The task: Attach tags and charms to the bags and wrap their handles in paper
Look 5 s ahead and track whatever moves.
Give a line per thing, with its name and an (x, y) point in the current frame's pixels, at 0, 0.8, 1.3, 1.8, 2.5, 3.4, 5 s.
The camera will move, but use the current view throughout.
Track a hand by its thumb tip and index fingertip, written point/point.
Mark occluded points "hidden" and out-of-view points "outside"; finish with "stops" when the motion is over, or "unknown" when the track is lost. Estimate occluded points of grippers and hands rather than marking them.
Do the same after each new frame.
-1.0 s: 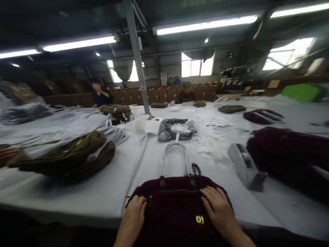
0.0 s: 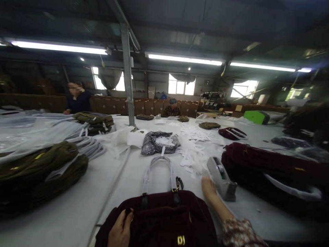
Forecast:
burgundy handbag with wrapped handles: (157, 224) (160, 223) (160, 227) (155, 224) (156, 222) (161, 221) (149, 203)
small white paper strip: (204, 172) (202, 178) (177, 180) (135, 191) (128, 198) (126, 203) (134, 202)
left hand: (132, 213)/(132, 210) (136, 202)/(138, 200) (134, 201)/(139, 202) (132, 203)/(137, 205) (130, 204)/(131, 197) (131, 205)/(134, 201) (135, 206)/(137, 206)

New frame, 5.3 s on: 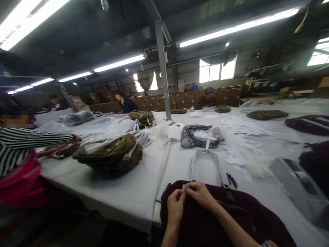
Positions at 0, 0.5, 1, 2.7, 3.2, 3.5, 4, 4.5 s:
burgundy handbag with wrapped handles: (221, 220) (223, 220) (223, 222) hidden hidden hidden (215, 225) (215, 220)
piece of clear tape: hidden hidden hidden hidden outside outside (211, 203) (185, 193)
left hand: (184, 191)/(187, 193) (186, 193)/(187, 193) (187, 207)/(192, 197) unknown

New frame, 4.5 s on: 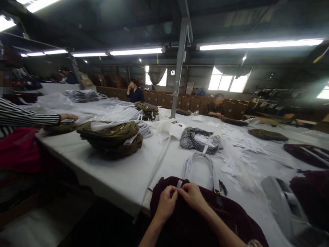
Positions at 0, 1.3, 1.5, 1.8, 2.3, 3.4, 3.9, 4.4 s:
left hand: (177, 190)/(179, 193) (175, 189)/(177, 194) (173, 188)/(175, 193) (173, 189)/(175, 193) (173, 191)/(177, 194) (177, 204)/(182, 192) (164, 188)/(167, 183) (163, 184)/(158, 189)
right hand: (179, 189)/(181, 195) (182, 189)/(177, 190) (189, 181)/(186, 180) (180, 191)/(178, 185) (176, 189)/(174, 188) (180, 185)/(181, 189) stops

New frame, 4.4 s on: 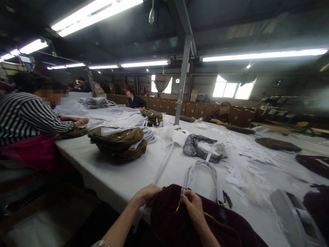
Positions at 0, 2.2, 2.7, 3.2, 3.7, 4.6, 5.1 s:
burgundy handbag with wrapped handles: (205, 224) (207, 217) (201, 219) (199, 219) (197, 215) stops
small white paper strip: hidden (238, 179) (217, 180) (183, 179) (177, 179) (171, 183) (168, 184)
left hand: (165, 190)/(160, 195) (171, 191)/(170, 190) (171, 190)/(171, 190) (170, 189)/(172, 191) (169, 189)/(171, 191) (166, 188)/(166, 184) (165, 188)/(167, 192)
right hand: (181, 194)/(182, 195) (243, 184)/(240, 181) (215, 178)/(215, 183) (182, 178)/(182, 178) (175, 178)/(175, 180) (172, 185)/(169, 183) (169, 185)/(168, 181)

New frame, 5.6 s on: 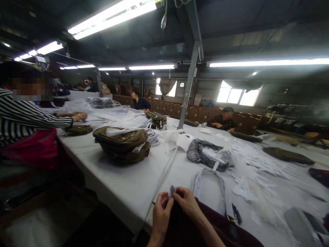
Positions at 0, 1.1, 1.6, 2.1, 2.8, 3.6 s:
small white paper strip: (173, 191) (171, 194) (173, 193) (175, 194) (175, 196) (178, 196)
left hand: (172, 197)/(170, 194) (173, 197)/(172, 192) (173, 197)/(174, 195) (175, 198)/(176, 200) (176, 199)/(178, 198) (176, 208)/(181, 201)
right hand: (173, 193)/(170, 194) (172, 194)/(171, 196) (174, 196)/(171, 198) (177, 197)/(175, 199) (179, 195)/(177, 199) (179, 197)/(178, 201)

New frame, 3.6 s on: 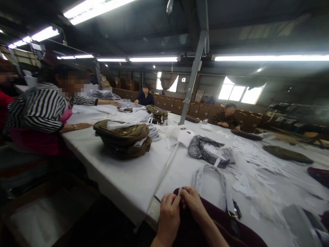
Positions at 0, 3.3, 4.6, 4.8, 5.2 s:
small white paper strip: (180, 191) hidden (177, 190) (177, 190) (172, 190)
right hand: (181, 192)/(180, 196) (225, 220)/(221, 224) (177, 193)/(177, 200) (177, 193)/(178, 201) (179, 195)/(174, 194)

